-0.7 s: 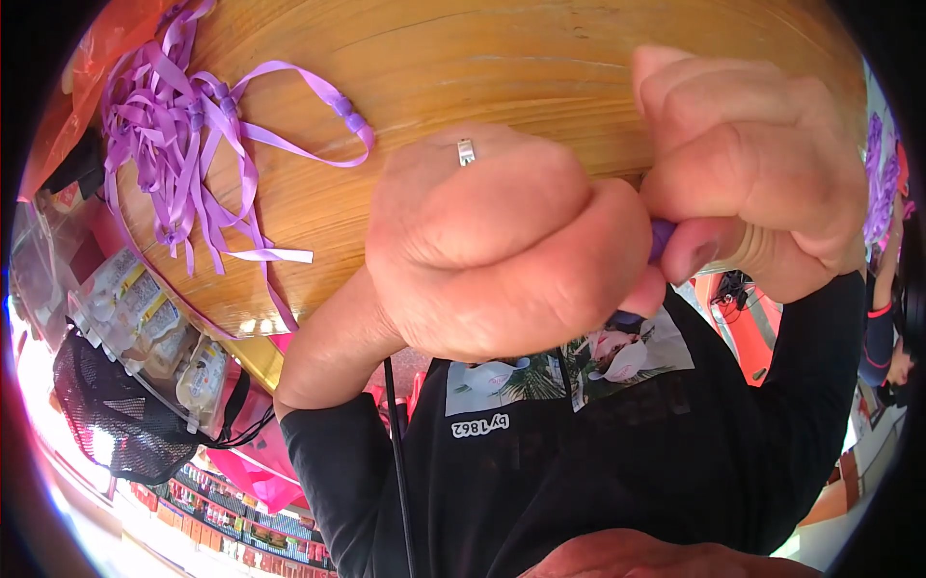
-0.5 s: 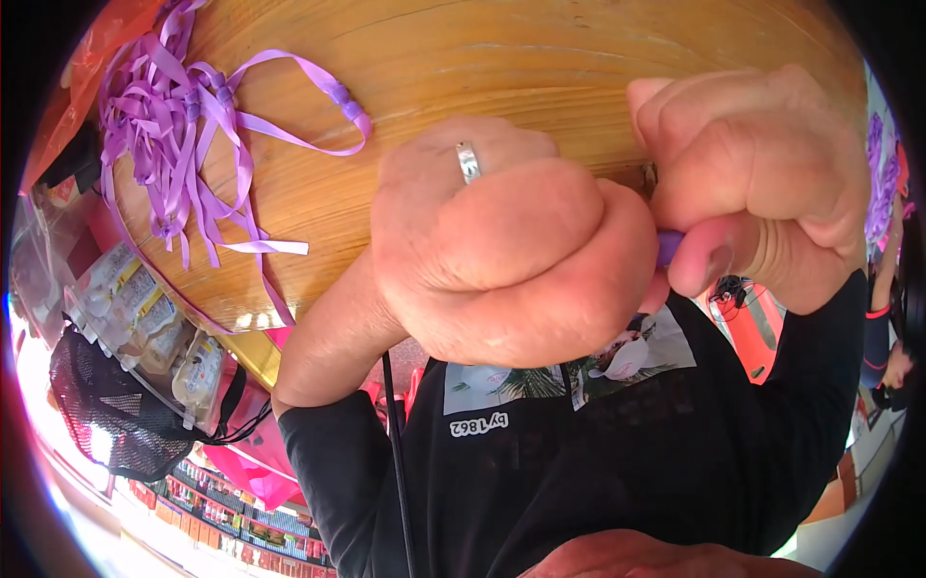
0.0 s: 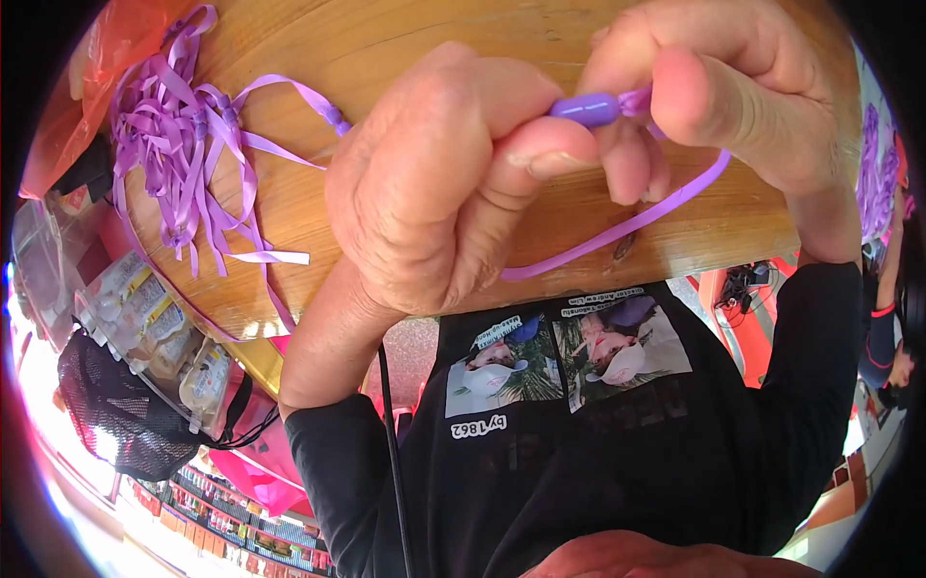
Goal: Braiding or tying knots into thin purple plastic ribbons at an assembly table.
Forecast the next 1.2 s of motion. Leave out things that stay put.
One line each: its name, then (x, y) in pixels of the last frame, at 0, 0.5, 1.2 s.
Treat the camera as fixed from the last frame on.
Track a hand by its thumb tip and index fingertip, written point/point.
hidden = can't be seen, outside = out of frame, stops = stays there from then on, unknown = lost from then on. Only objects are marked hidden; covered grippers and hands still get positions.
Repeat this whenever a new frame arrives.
purple ribbon lanyard with plastic clasp: (605, 108) (564, 71) (841, 58)
left hand: (579, 151)/(561, 101) (560, 97)/(550, 50) (487, 67)/(492, 53)
right hand: (620, 130)/(617, 172) (611, 112)/(546, 20) unknown

